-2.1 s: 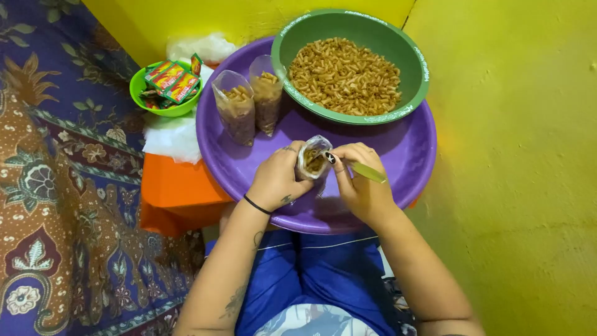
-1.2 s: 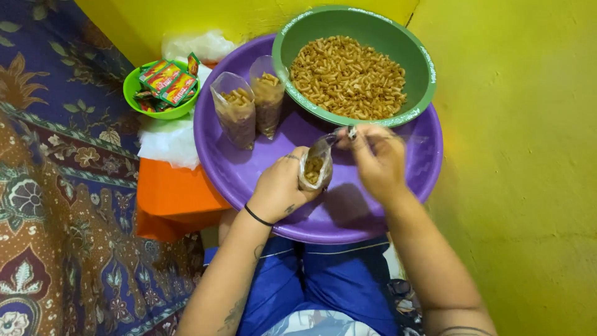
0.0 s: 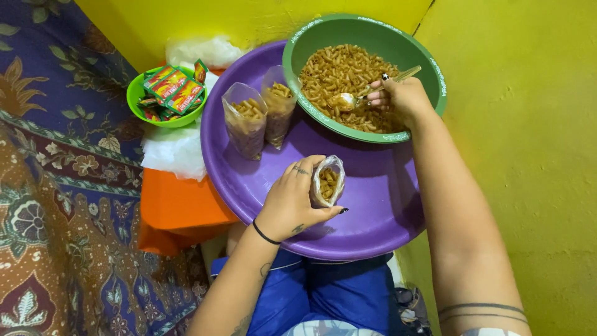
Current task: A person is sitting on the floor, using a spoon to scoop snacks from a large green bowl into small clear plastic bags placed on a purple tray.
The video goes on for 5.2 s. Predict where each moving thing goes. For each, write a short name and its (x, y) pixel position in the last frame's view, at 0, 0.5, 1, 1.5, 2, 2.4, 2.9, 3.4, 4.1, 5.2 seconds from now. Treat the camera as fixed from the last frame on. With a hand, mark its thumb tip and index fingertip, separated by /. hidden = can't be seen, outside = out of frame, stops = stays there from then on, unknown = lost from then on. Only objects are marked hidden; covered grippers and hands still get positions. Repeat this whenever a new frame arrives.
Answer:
metal spoon: (375, 90) (402, 98) (376, 151) (436, 194) (390, 227) (363, 221) (377, 208) (348, 223) (371, 188) (332, 222)
small clear plastic bag of snacks: (327, 184) (326, 184) (323, 189) (323, 190) (324, 189) (319, 183) (313, 176) (317, 177) (315, 186) (311, 181)
left hand: (337, 212)/(322, 159) (337, 218)/(322, 160) (332, 212)/(320, 167) (327, 217)/(320, 169) (321, 220)/(314, 163) (315, 207)/(312, 164) (314, 200)/(306, 160) (315, 200)/(308, 160) (312, 178)/(295, 160) (300, 169)/(298, 164)
right hand: (387, 79)/(376, 85) (418, 82)/(403, 87) (381, 139)/(371, 149) (450, 191)/(438, 192) (400, 222)/(391, 224) (376, 211)/(366, 216) (385, 201)/(375, 205) (359, 217)/(349, 219) (380, 185)/(375, 187) (341, 219)/(334, 222)

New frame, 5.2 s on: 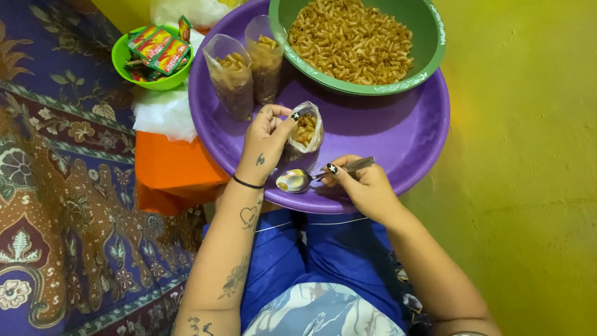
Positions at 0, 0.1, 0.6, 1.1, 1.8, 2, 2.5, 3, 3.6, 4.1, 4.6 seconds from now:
metal spoon: (325, 174) (328, 173) (365, 128) (338, 134) (338, 134) (333, 136) (342, 131) (343, 134) (347, 135) (342, 136) (399, 49)
small clear plastic bag of snacks: (304, 133) (305, 131) (302, 131) (304, 129) (309, 135) (309, 130) (312, 134) (312, 135) (314, 137) (313, 140) (317, 142)
left hand: (292, 121)/(292, 117) (294, 119)/(293, 115) (292, 123)/(292, 112) (289, 131)/(290, 109) (320, 160)/(307, 116) (316, 153)/(309, 114) (315, 152)/(308, 118) (309, 156)/(303, 115) (314, 154)/(308, 116) (316, 159)/(304, 115) (325, 163)/(308, 114)
right hand: (334, 170)/(327, 173) (339, 165)/(332, 169) (379, 123)/(372, 123) (341, 137)/(335, 143) (340, 134)/(340, 143) (335, 140)/(333, 149) (344, 132)/(340, 139) (343, 132)/(340, 140) (347, 134)/(344, 144) (339, 135)/(336, 144) (424, 37)/(417, 40)

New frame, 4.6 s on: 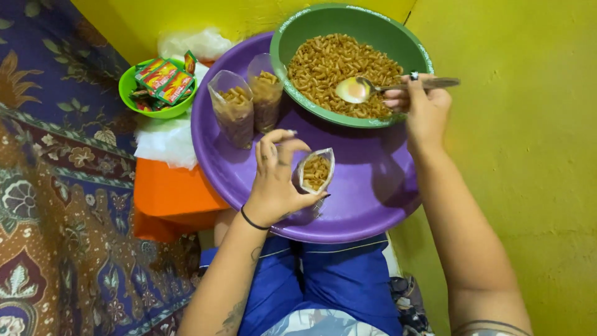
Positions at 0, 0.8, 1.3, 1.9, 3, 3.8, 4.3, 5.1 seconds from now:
metal spoon: (392, 88) (358, 81) (360, 85) (368, 76) (341, 172) (338, 181) (334, 187) (352, 182)
left hand: (323, 196)/(306, 149) (333, 194)/(324, 159) (330, 188)/(324, 169) (319, 194)/(302, 141) (321, 197)/(315, 155) stops
right hand: (415, 78)/(408, 80) (361, 79)/(358, 76) (366, 77)/(357, 82) (387, 70)/(375, 72) (341, 174)/(334, 180) (339, 181)/(334, 190) (334, 188)/(335, 191) (354, 183)/(350, 189)

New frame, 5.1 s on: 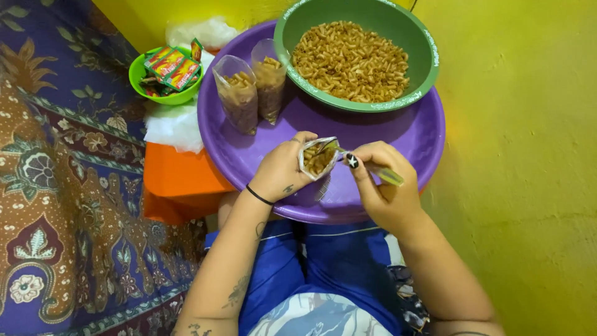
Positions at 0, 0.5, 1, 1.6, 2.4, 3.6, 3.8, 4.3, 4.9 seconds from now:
metal spoon: (351, 159) (347, 156) (345, 155) (390, 47) (358, 70) (368, 112) (370, 117) (375, 124) (420, 162)
left hand: (321, 173)/(314, 139) (330, 172)/(317, 142) (324, 178)/(316, 147) (313, 166)/(313, 158) (317, 155)/(303, 144) (323, 180)/(307, 131) (322, 178)/(307, 134) (323, 173)/(308, 137) (327, 186)/(310, 134)
right hand: (352, 160)/(348, 166) (348, 156)/(341, 163) (341, 154)/(341, 164) (409, 34)/(405, 36) (364, 64)/(356, 70) (392, 96)/(375, 100) (395, 104)/(377, 106) (401, 114)/(381, 115) (435, 144)/(427, 155)

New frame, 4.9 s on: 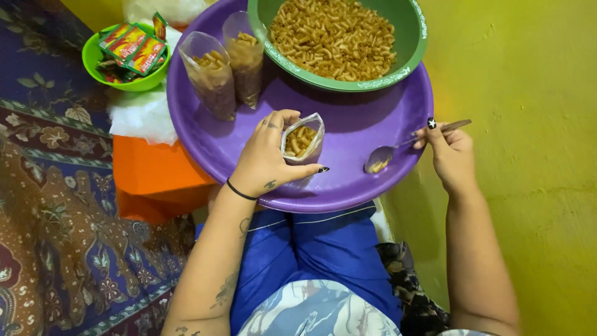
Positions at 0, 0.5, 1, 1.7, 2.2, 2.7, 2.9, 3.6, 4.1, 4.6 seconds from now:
metal spoon: (414, 141) (384, 153) (357, 112) (329, 152) (331, 145) (330, 144) (334, 137) (328, 147) (326, 148) (330, 145)
left hand: (317, 172)/(297, 117) (315, 173)/(297, 116) (313, 172)/(298, 124) (309, 169)/(298, 119) (309, 168)/(295, 115) (305, 168)/(298, 113) (303, 169)/(294, 111) (310, 168)/(292, 114) (311, 170)/(298, 121) (318, 164)/(304, 124)
right hand: (430, 122)/(421, 133) (396, 127)/(391, 143) (374, 113)/(364, 112) (335, 157)/(334, 160) (338, 148)/(336, 152) (335, 144)/(336, 149) (341, 140)/(340, 147) (327, 150)/(327, 155) (327, 150)/(326, 153) (333, 145)/(329, 150)

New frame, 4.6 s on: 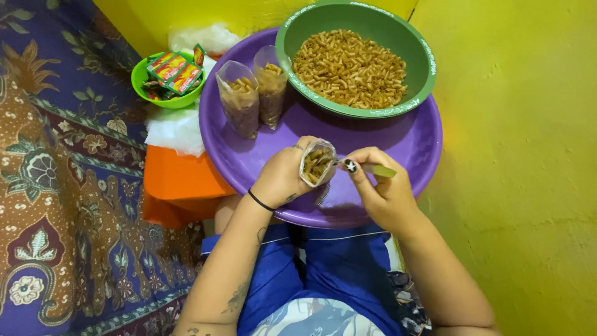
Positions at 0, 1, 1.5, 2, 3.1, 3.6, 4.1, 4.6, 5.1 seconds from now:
metal spoon: (345, 164) (342, 164) (392, 73) (374, 61) (367, 78) (387, 84) (367, 120) (336, 160) (333, 161)
left hand: (332, 183)/(321, 146) (322, 178)/(319, 147) (321, 184)/(318, 139) (327, 167)/(309, 149) (327, 185)/(304, 128) (325, 186)/(311, 133) (331, 177)/(314, 145) (330, 187)/(317, 145) (326, 189)/(316, 143)
right hand: (349, 165)/(344, 169) (339, 165)/(338, 171) (409, 58)/(394, 65) (385, 58)/(383, 65) (382, 61)/(366, 68) (406, 61)/(391, 73) (382, 99)/(367, 110) (335, 158)/(338, 163) (332, 159)/(336, 165)

